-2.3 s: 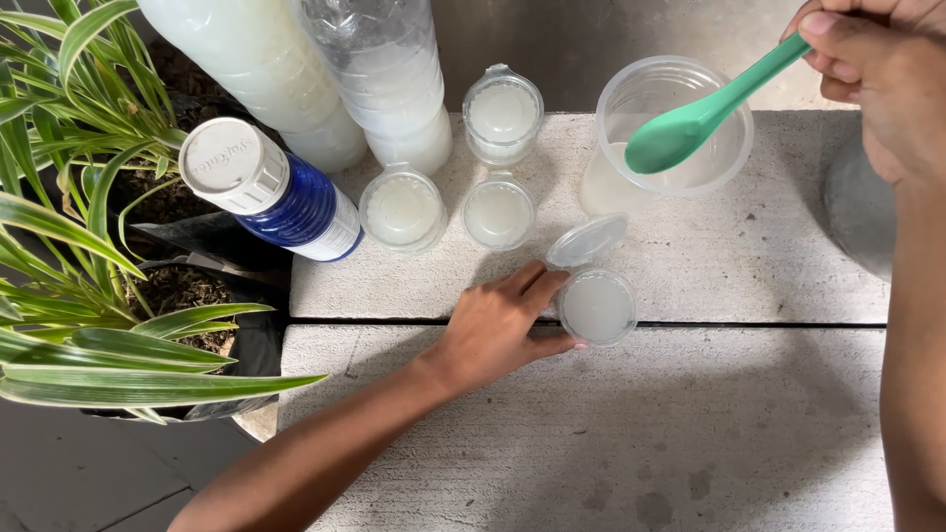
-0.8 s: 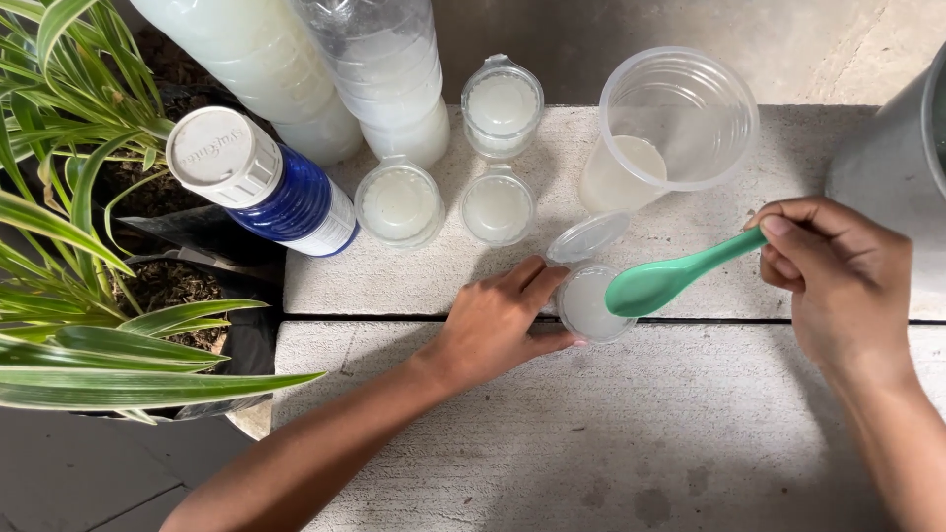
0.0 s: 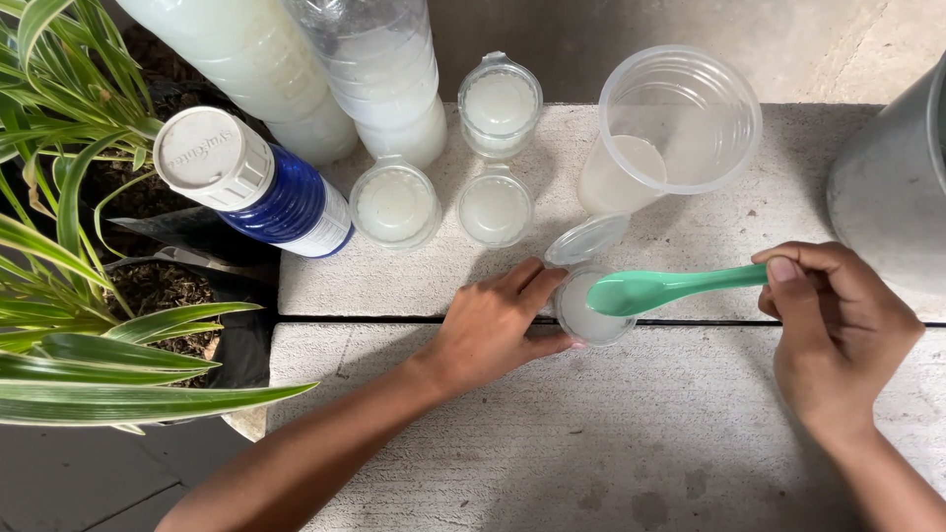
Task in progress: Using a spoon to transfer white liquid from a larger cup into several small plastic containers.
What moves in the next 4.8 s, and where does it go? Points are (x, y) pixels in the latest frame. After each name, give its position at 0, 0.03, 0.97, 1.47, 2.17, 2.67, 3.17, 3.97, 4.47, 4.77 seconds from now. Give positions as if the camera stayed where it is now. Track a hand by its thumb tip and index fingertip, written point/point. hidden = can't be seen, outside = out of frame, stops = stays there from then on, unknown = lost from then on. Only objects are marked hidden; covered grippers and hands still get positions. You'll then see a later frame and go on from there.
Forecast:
green plastic spoon: (676, 285) (676, 285) (780, 279) (711, 94) (681, 130) (719, 101) (725, 103) (678, 276) (684, 288) (685, 286)
right hand: (782, 260)/(766, 258) (783, 261)/(768, 260) (927, 303)/(891, 304) (826, 41)/(805, 36) (755, 49)/(737, 52) (813, 7)/(804, 15) (819, 12)/(817, 28) (762, 220)/(753, 202) (786, 252)/(776, 251) (793, 261)/(785, 258)

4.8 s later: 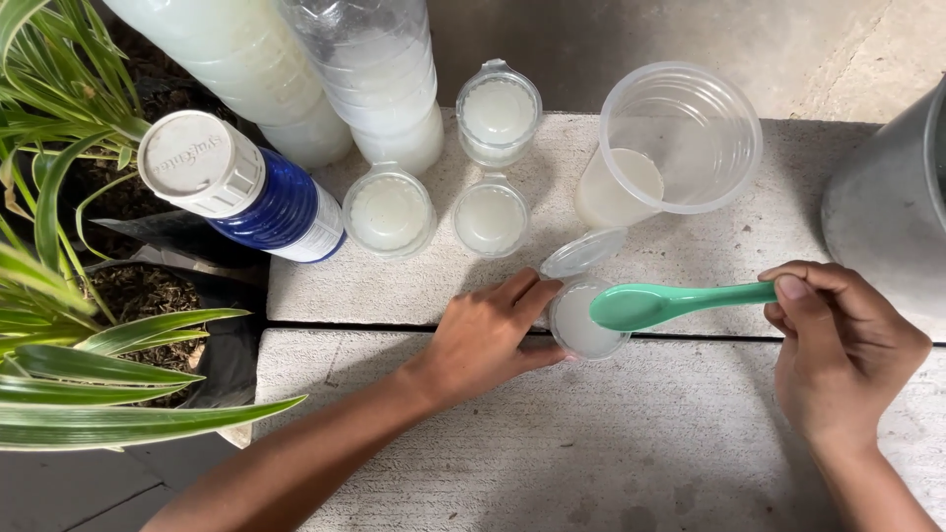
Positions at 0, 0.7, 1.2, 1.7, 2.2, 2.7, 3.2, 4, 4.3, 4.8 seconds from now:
green plastic spoon: (681, 300) (661, 325) (677, 317) (678, 327) (680, 329) (675, 344) (667, 339) (690, 331) (688, 331) (749, 268)
right hand: (790, 280)/(782, 276) (758, 375)/(755, 358) (775, 372)/(777, 355) (790, 380)/(787, 361) (800, 357)/(791, 345) (794, 332)/(787, 324) (780, 324)/(769, 315) (809, 311)/(798, 304) (807, 311)/(799, 303) (900, 256)/(889, 263)

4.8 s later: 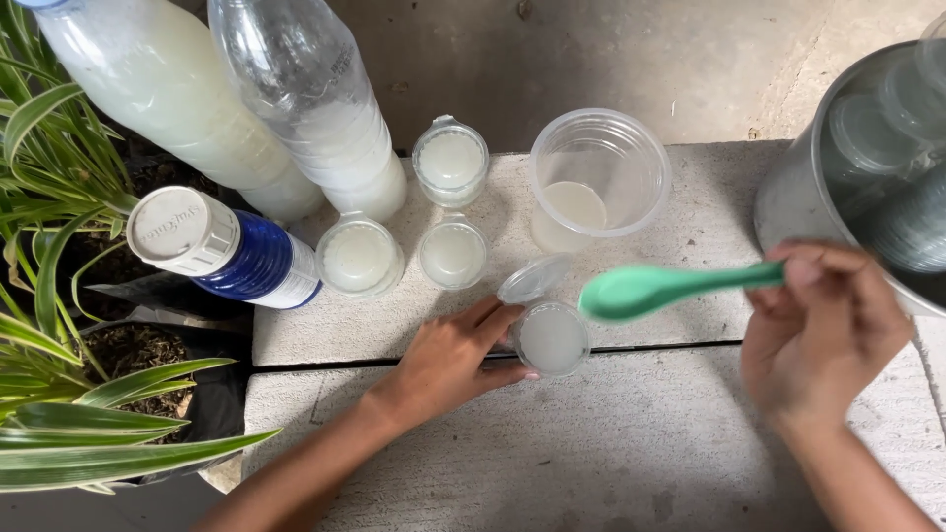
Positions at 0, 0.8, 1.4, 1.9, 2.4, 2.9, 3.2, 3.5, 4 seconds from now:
green plastic spoon: (680, 282) (594, 177) (617, 171) (638, 153) (685, 205) (641, 318) (647, 317) (636, 325) (631, 333)
right hand: (802, 260)/(793, 267) (628, 158)/(611, 158) (688, 99)/(669, 103) (715, 80)/(700, 79) (767, 129)/(747, 133) (704, 272)/(692, 271) (728, 285)/(712, 286) (719, 300)/(704, 299) (718, 319)/(704, 314)

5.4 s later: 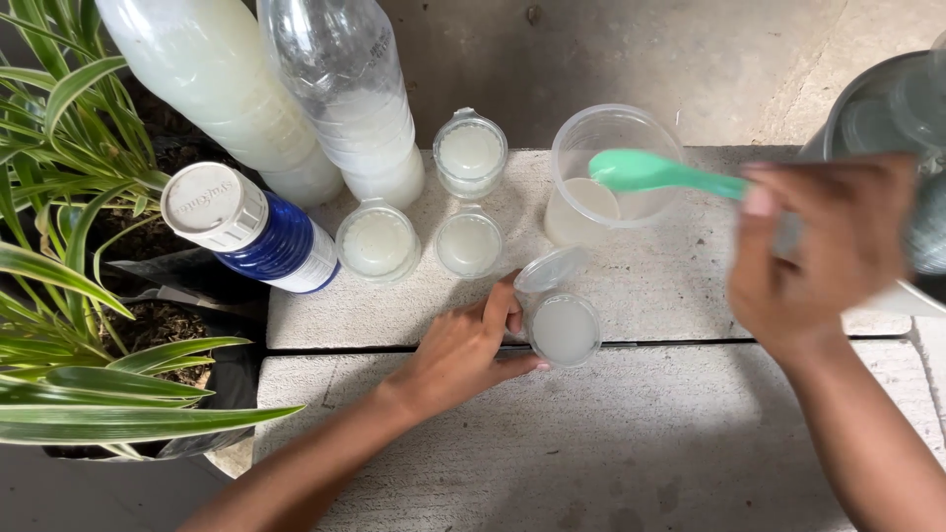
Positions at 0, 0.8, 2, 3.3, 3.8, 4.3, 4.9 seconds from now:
green plastic spoon: (670, 173) (603, 178) stops
small clear container with hinged lid: (563, 330) (569, 323) (557, 326) (573, 323) (569, 326) (559, 312) (461, 231)
left hand: (543, 365)/(512, 301) (560, 390)/(552, 297) (553, 344)/(553, 315) (576, 393)/(580, 356) (553, 380)/(579, 358) (613, 506)/(647, 496) (601, 507)/(595, 501)
right hand: (773, 188)/(758, 172) (622, 355)/(621, 287) (566, 374)/(564, 299) (622, 321)/(615, 274) (593, 328)/(568, 315) (583, 306)/(563, 306) (487, 230)/(480, 240)

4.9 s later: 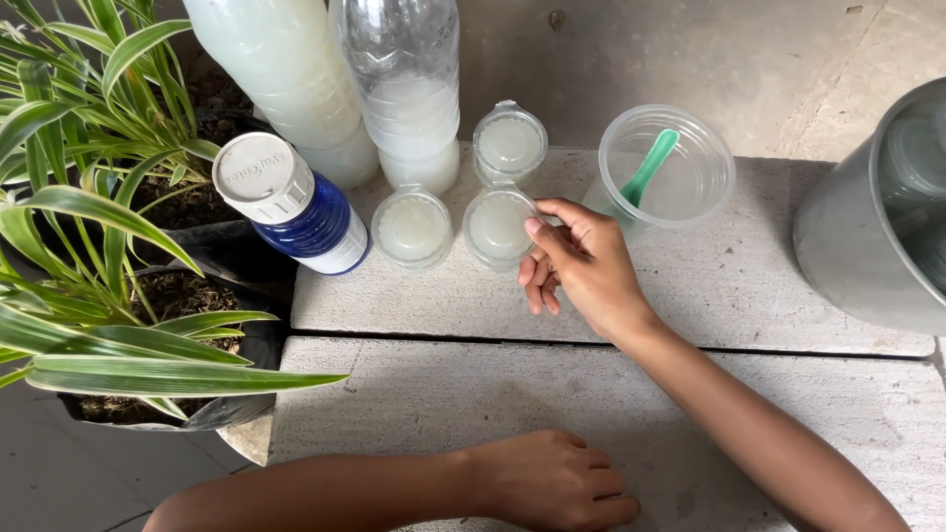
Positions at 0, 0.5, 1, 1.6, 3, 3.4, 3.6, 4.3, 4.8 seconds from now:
small clear container with hinged lid: hidden hidden outside outside outside outside outside (594, 397) (573, 386)
left hand: (619, 509)/(614, 503) (620, 509)/(611, 503) (711, 482)/(728, 456) outside outside outside (843, 391)/(831, 204) (577, 383)/(587, 361) (584, 432)/(575, 340)
right hand: (525, 226)/(517, 235) (546, 277)/(560, 213) outside outside outside outside outside (631, 418)/(632, 375) (630, 384)/(629, 361)

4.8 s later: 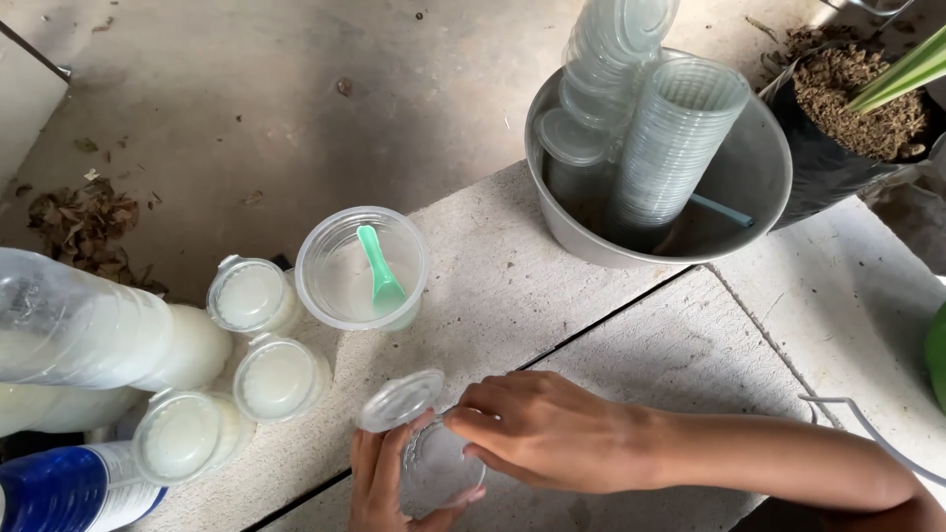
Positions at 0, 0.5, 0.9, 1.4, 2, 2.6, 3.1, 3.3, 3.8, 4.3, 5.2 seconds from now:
green plastic spoon: (380, 270) (380, 270) (380, 270) (380, 270) (367, 264) (382, 278) (389, 260) (386, 253) (388, 245) (395, 246) (399, 242)
small clear container with hinged lid: (438, 465) (444, 442) (431, 438) (431, 440) (430, 436) (430, 434) (429, 436) (428, 430) (422, 416) stops
left hand: (485, 489)/(428, 413) (468, 486)/(394, 448) (457, 472)/(394, 407) (463, 473)/(382, 402) (460, 466)/(385, 396) (459, 468)/(384, 395) (458, 469)/(385, 395) (457, 462)/(386, 392) (450, 453)/(380, 383) stops
right hand: (471, 442)/(455, 425) (456, 398)/(428, 400) (464, 394)/(419, 404) (394, 258)/(369, 249) (409, 224)/(373, 230) (403, 247)/(401, 272) (403, 192)/(407, 210) (413, 177)/(414, 197) (420, 167)/(415, 184) (426, 168)/(423, 184) (432, 167)/(429, 184)

